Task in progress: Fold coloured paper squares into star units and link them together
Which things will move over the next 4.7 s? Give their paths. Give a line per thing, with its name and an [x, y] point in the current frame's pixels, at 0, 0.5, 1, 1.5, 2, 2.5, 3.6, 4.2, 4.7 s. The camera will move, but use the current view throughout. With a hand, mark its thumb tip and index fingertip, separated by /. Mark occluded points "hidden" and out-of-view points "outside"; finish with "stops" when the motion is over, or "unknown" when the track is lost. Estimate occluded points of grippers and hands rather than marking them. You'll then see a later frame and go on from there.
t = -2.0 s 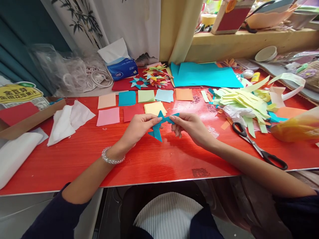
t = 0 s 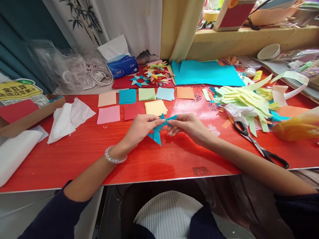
teal linked origami star units: [159, 127] [159, 129] [168, 132] [170, 136] stops
light blue paper square: [165, 94] [165, 94] [165, 94] [165, 94] [170, 92] [185, 104] [179, 109] [178, 110] [177, 111]
left hand: [168, 119]/[165, 126] [167, 120]/[165, 127] [161, 114]/[160, 118] [167, 100]/[166, 97] [166, 86]/[166, 89] [169, 119]/[173, 116] [173, 121]/[170, 100] [173, 114]/[170, 109] [172, 115]/[170, 109]
right hand: [166, 121]/[167, 127] [167, 122]/[166, 128] [171, 121]/[179, 126] [182, 111]/[189, 120] [180, 112]/[189, 122] [179, 107]/[173, 104] [177, 109]/[171, 112] [174, 112]/[171, 116] [173, 113]/[172, 117]

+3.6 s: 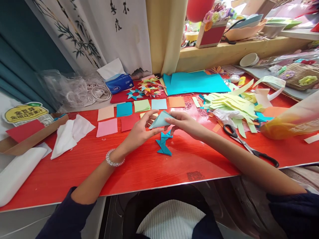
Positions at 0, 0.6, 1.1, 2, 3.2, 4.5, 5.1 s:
light blue paper square: [162, 120] [162, 122] [162, 122] [162, 123] [162, 124] [162, 119] [155, 112]
left hand: [163, 130]/[160, 111] [162, 124]/[161, 119] [162, 125]/[161, 119] [162, 126]/[163, 122] [165, 128]/[158, 134] [165, 125]/[159, 133] [150, 120]/[152, 118]
right hand: [165, 119]/[161, 122] [163, 122]/[162, 125] [163, 123]/[163, 126] [163, 123]/[163, 127] [164, 124]/[163, 127] [165, 118]/[174, 130] [169, 108]/[165, 121]

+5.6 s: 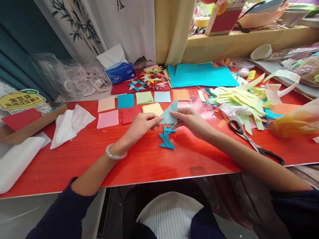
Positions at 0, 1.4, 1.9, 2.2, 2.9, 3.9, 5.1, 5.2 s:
light blue paper square: [169, 114] [167, 131] [182, 105] [167, 115] [160, 116] [158, 116] [160, 121] [160, 121]
left hand: [165, 116]/[160, 127] [168, 125]/[162, 131] [163, 113]/[163, 128] [172, 120]/[172, 136] [162, 113]/[158, 124] [152, 109]/[152, 110] [156, 115]/[157, 104] [155, 114]/[156, 104]
right hand: [168, 112]/[166, 117] [167, 115]/[171, 121] [190, 89]/[194, 99] [168, 130]/[170, 132] [165, 135]/[167, 140] [167, 137]/[165, 133] [166, 120]/[157, 113] [166, 119]/[158, 118]

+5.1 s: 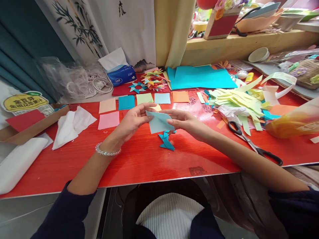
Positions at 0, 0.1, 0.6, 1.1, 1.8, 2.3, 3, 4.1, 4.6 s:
light blue paper square: [160, 122] [161, 122] [162, 133] [170, 120] [165, 118] [164, 120] [165, 119] [167, 118] [167, 117]
left hand: [157, 116]/[158, 106] [155, 115]/[157, 105] [160, 119]/[162, 110] [160, 129]/[170, 128] [164, 120]/[160, 121] [164, 120]/[159, 121] [168, 123]/[162, 119] [163, 117]/[161, 120] [160, 114]/[158, 117]
right hand: [166, 121]/[158, 114] [166, 120]/[159, 119] [163, 132]/[163, 134] [169, 118]/[166, 119] [164, 123]/[161, 122] [164, 122]/[161, 125] [167, 120]/[163, 123] [167, 118]/[164, 121] [168, 117]/[163, 119]

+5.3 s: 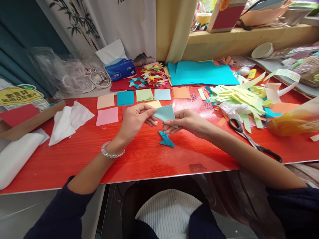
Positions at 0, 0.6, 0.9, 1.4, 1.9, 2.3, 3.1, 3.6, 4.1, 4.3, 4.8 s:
light blue paper square: [165, 114] [151, 99] [160, 111] [161, 105] [156, 111] [156, 112] [161, 120] [164, 116] [166, 108] stops
left hand: [158, 108]/[156, 112] [141, 96]/[140, 100] [150, 103]/[148, 105] [168, 117]/[160, 123] [136, 96]/[135, 98] [141, 95]/[145, 103] [156, 117]/[160, 101] [161, 125]/[167, 116] [161, 120]/[160, 120] [163, 120]/[160, 121] [164, 119]/[159, 116]
right hand: [164, 123]/[164, 126] [168, 127]/[161, 123] [165, 128]/[167, 131] [161, 126]/[170, 131] [161, 133]/[173, 135] [162, 131]/[172, 133] [165, 137]/[163, 138] [166, 118]/[162, 121] [167, 116]/[161, 116] [166, 119]/[161, 120] [164, 123]/[162, 123]

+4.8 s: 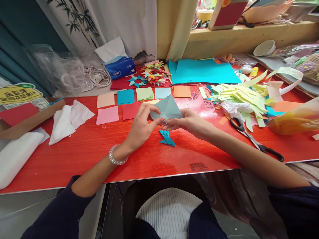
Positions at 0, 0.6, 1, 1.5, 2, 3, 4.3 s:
left hand: [166, 118]/[160, 115] [166, 118]/[159, 116] [166, 118]/[156, 112] [168, 119]/[163, 122] [169, 119]/[161, 126] [159, 108]/[155, 113] [163, 113]/[161, 115]
right hand: [166, 122]/[163, 121] [166, 122]/[163, 122] [165, 122]/[163, 122] [165, 120]/[165, 119] [164, 123]/[163, 123] [166, 123]/[160, 119] [175, 118]/[168, 119]

